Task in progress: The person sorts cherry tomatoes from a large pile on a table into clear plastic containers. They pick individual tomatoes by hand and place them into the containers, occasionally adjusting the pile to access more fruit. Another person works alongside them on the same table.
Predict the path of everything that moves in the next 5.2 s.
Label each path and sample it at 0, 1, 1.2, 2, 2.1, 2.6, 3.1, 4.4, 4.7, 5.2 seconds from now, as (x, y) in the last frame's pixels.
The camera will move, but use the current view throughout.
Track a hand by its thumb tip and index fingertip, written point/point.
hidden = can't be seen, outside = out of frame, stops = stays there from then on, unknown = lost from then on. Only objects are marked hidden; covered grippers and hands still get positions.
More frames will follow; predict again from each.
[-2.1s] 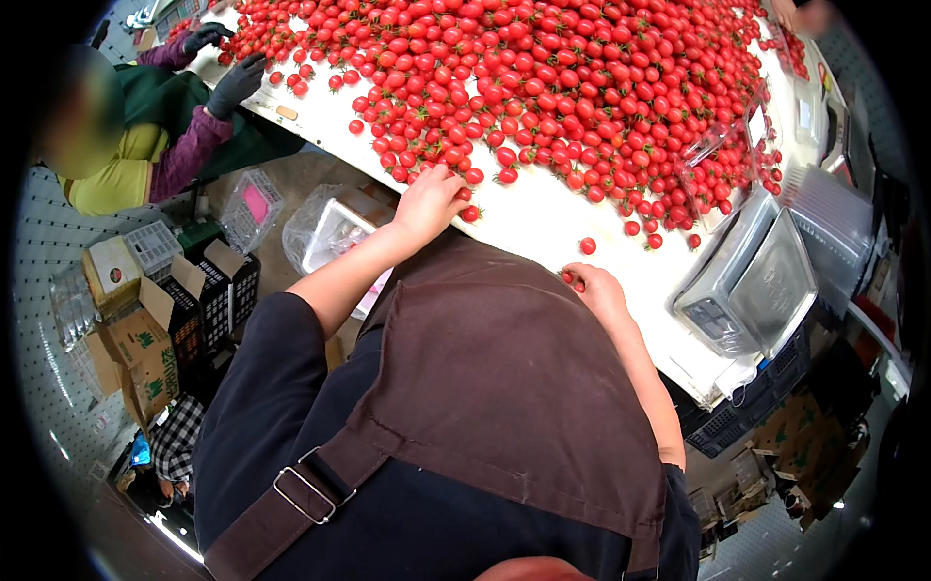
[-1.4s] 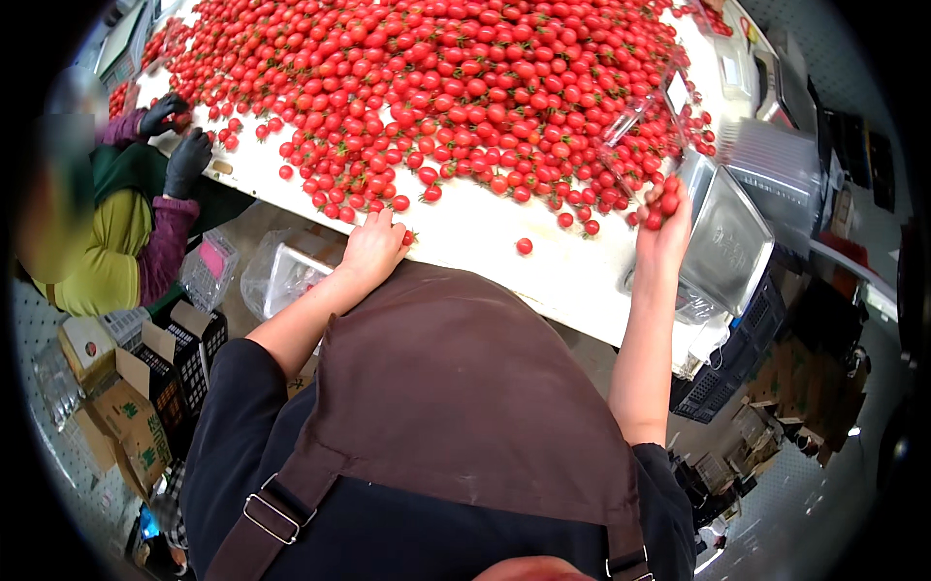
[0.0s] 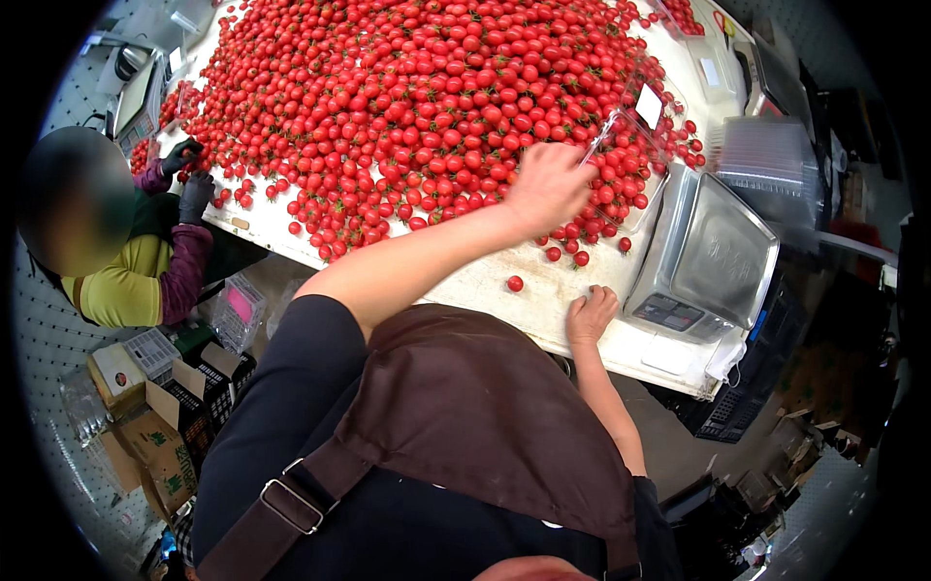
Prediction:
handful of red cherry tomatoes: hidden hidden hidden hidden hidden (464, 166) hidden (444, 232) (466, 242) (472, 215)
left hand: (584, 189)/(590, 170) (484, 178)/(486, 168) (479, 185)/(482, 174) (487, 148)/(477, 136) (487, 149)/(476, 137) (488, 146)/(483, 150) (500, 160)/(493, 155) (452, 188)/(466, 198) (480, 195)/(494, 208) (448, 176)/(475, 181)
right hand: (583, 298)/(594, 287) (585, 299)/(596, 288) (584, 299)/(595, 287) (585, 299)/(595, 287) (585, 298)/(595, 287) (584, 300)/(595, 288) (582, 294)/(589, 286) (488, 207)/(497, 186) (491, 218)/(499, 195) (472, 237)/(488, 224)

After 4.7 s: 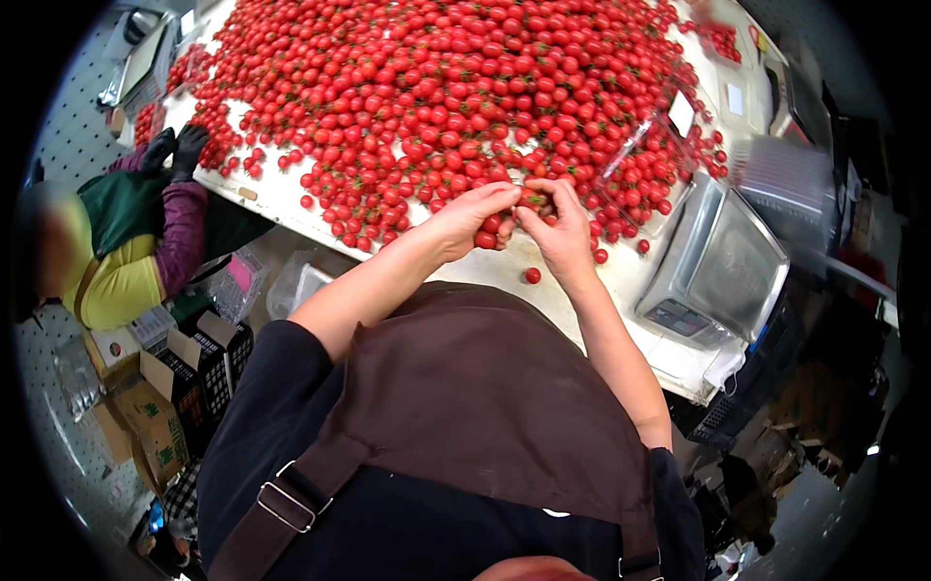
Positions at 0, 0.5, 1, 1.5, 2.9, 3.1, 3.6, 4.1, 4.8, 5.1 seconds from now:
handful of red cherry tomatoes: (490, 232) (498, 204) (470, 205) (487, 213) hidden hidden (459, 149) (438, 166) hidden hidden
handful of red cherry tomatoes: hidden hidden hidden hidden (528, 152) (525, 190) hidden hidden hidden (538, 196)
left hand: (509, 185)/(521, 200) (476, 161)/(504, 169) (452, 173)/(489, 188) (482, 175)/(497, 201) (493, 103)/(496, 90) (511, 96)/(504, 82) (477, 147)/(475, 142) (447, 144)/(450, 143) (471, 91)/(464, 80) (483, 98)/(475, 85)
right hand: (518, 210)/(528, 187) (496, 226)/(513, 214) (566, 200)/(571, 181) (670, 192)/(670, 189) (526, 160)/(535, 150) (530, 193)/(522, 182) (549, 120)/(546, 121) (528, 119)/(535, 123) (502, 110)/(510, 108) (545, 181)/(531, 176)

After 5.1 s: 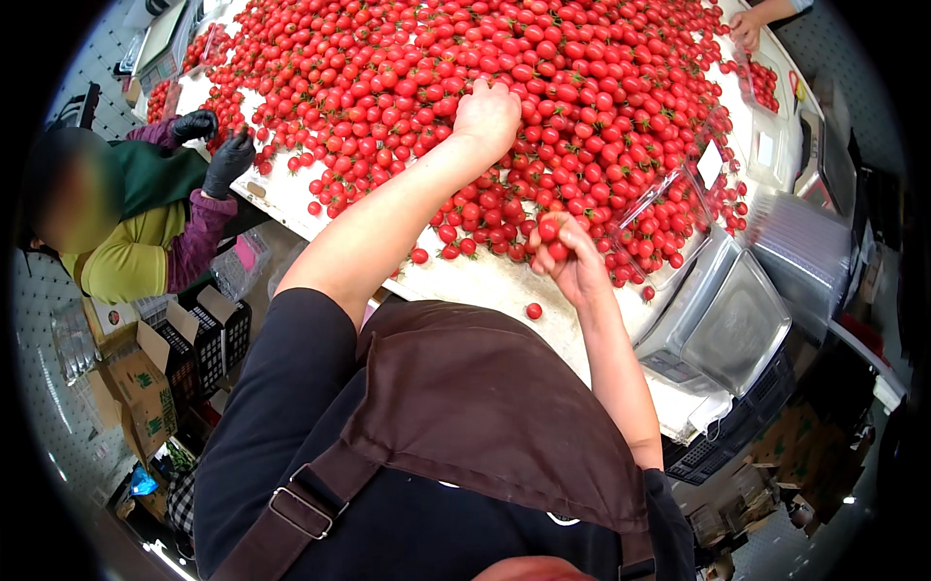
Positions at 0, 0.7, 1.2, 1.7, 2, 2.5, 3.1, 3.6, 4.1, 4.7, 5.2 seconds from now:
handful of red cherry tomatoes: hidden (477, 271) (553, 231) hidden hidden hidden hidden hidden hidden hidden hidden
handful of red cherry tomatoes: (553, 240) (487, 274) hidden hidden hidden hidden hidden hidden hidden hidden hidden
red cherry tomato: hidden hidden hidden hidden hidden hidden hidden hidden (532, 177) (547, 232) (522, 225)
left hand: (511, 122)/(504, 107) (478, 212)/(510, 223) (548, 172)/(584, 206) (666, 190)/(673, 190) (495, 152)/(501, 150) (527, 115)/(529, 104) (569, 116)/(545, 105) (470, 193)/(483, 196) (467, 115)/(461, 108) (491, 118)/(483, 103) (412, 214)/(407, 193)
right hand: (562, 225)/(549, 217) (489, 269)/(485, 249) (592, 328)/(586, 324) (610, 328)/(602, 323) (574, 307)/(571, 300) (539, 218)/(540, 202) (542, 241)/(537, 233) (569, 113)/(576, 98) (541, 176)/(535, 170) (561, 234)/(542, 218) (534, 214)/(520, 221)

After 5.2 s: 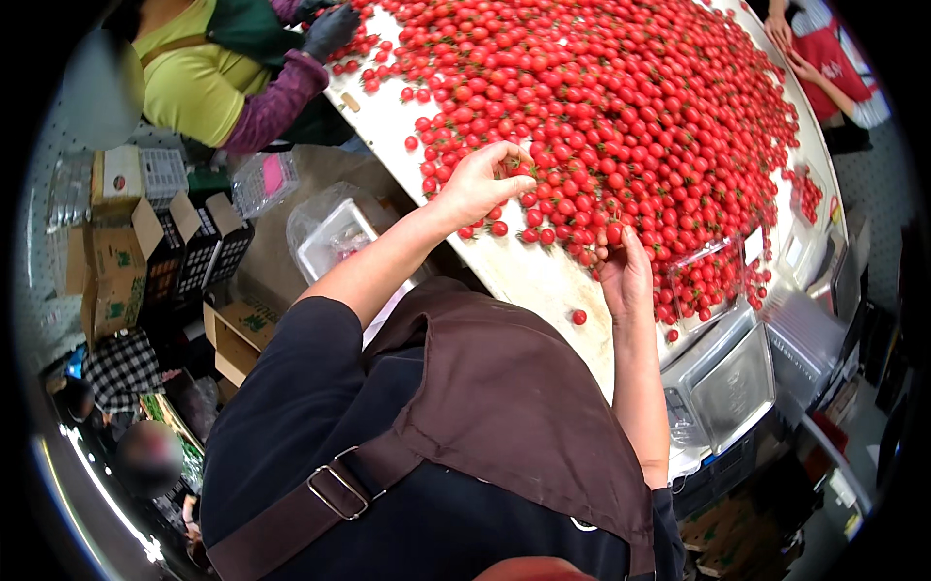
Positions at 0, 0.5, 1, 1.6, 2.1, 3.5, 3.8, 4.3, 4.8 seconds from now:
red cherry tomato: (614, 234) (571, 212) (600, 192) (539, 210) (486, 228) hidden hidden hidden hidden
handful of red cherry tomatoes: hidden hidden hidden hidden hidden (423, 152) (433, 147) (464, 208) (518, 252)
left hand: (531, 184)/(528, 164) (436, 181)/(438, 165) (427, 195)/(425, 153) (425, 179)/(424, 165) (491, 238)/(479, 221) (442, 158)/(429, 151) (452, 152)/(439, 142) (473, 174)/(485, 185) (537, 240)/(540, 246)
right hand: (628, 228)/(613, 229) (584, 202)/(570, 203) (606, 186)/(602, 179) (503, 222)/(510, 208) (501, 224)/(494, 220) (613, 247)/(594, 256) (613, 250)/(597, 260) (602, 251)/(586, 257) (564, 256)/(560, 250)

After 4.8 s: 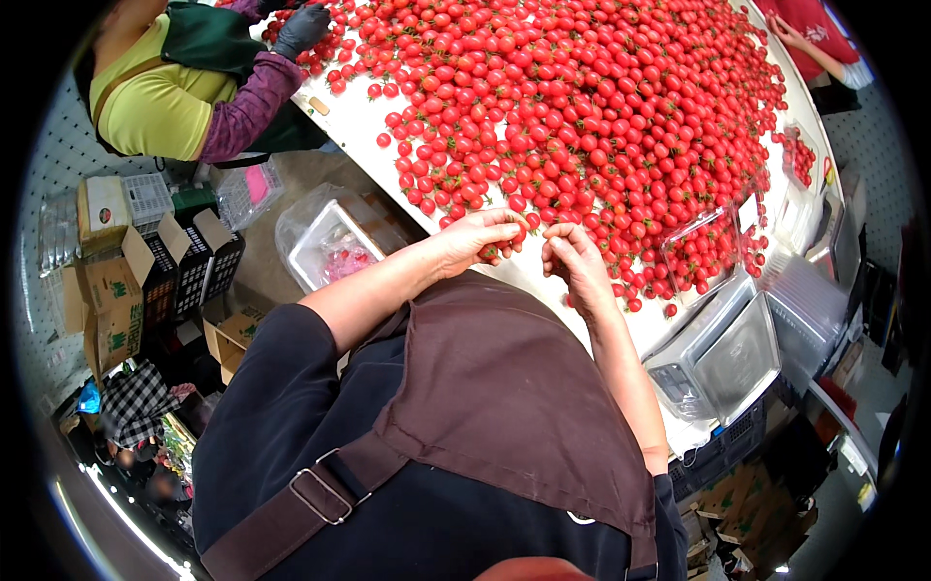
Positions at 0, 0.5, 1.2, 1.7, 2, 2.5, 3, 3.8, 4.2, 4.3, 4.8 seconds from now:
handful of red cherry tomatoes: (502, 241) hidden hidden (397, 181) (414, 190) (440, 206) (484, 220) (489, 237) (329, 161) (322, 169) (541, 267)
red cherry tomato: hidden hidden hidden hidden hidden hidden (582, 229) (618, 244) (545, 170) (391, 249) hidden
left hand: (520, 227)/(524, 232) (487, 214)/(489, 218) (438, 178)/(431, 167) (400, 147)/(410, 161) (439, 185)/(433, 182) (461, 190)/(460, 184) (491, 184)/(507, 200) (507, 202)/(511, 220) (324, 127)/(342, 132) (315, 132)/(333, 137) (556, 279)/(572, 260)
right hand: (549, 241)/(546, 235) (558, 240)/(556, 237) (581, 230)/(574, 230) (586, 229)/(578, 229) (585, 228)/(578, 229) (589, 230)/(581, 229) (595, 232)/(574, 215) (634, 220)/(624, 216) (540, 182)/(541, 172) (435, 231)/(441, 211) (577, 214)/(540, 210)

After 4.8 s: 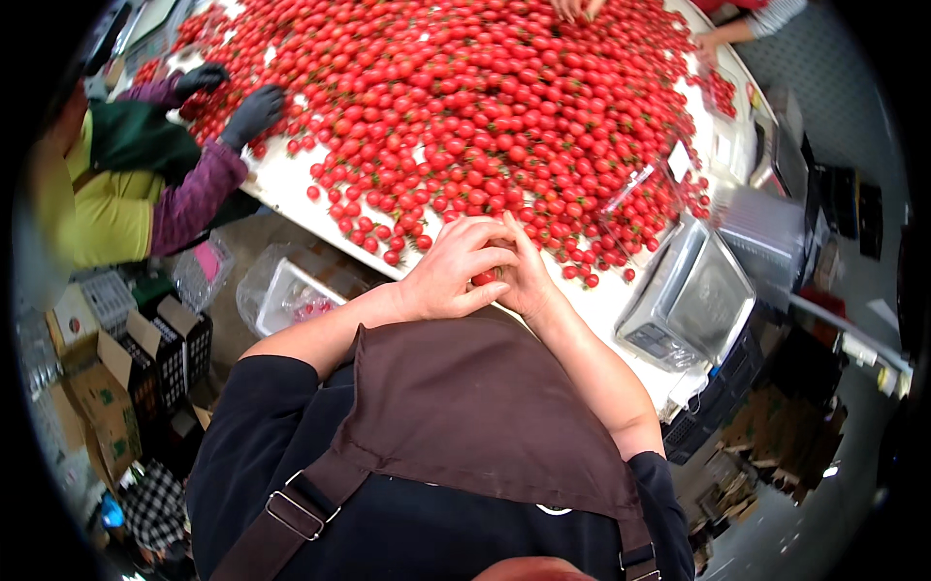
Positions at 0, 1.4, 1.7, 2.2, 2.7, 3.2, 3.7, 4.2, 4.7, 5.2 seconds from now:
handful of red cherry tomatoes: hidden hidden hidden (573, 181) (587, 201) (575, 225) (562, 249) (561, 247) (579, 204) (595, 161)
handful of red cherry tomatoes: hidden hidden hidden hidden hidden (524, 147) (493, 151) (484, 155) (475, 160) (499, 162)
left hand: (500, 282)/(510, 260) (509, 241)/(513, 235) (495, 238)/(499, 232) (506, 179)/(508, 174) (552, 133)/(542, 123) (518, 133)/(530, 140) (505, 133)/(501, 145) (522, 137)/(519, 125) (472, 142)/(492, 155) (506, 134)/(522, 144)
right hand: (506, 214)/(471, 221) (606, 182)/(611, 165) (581, 125)/(588, 108) (577, 162)/(572, 162) (598, 177)/(585, 181) (570, 126)/(568, 111) (569, 219)/(556, 229) (565, 220)/(552, 227) (571, 110)/(583, 105) (603, 142)/(579, 139)

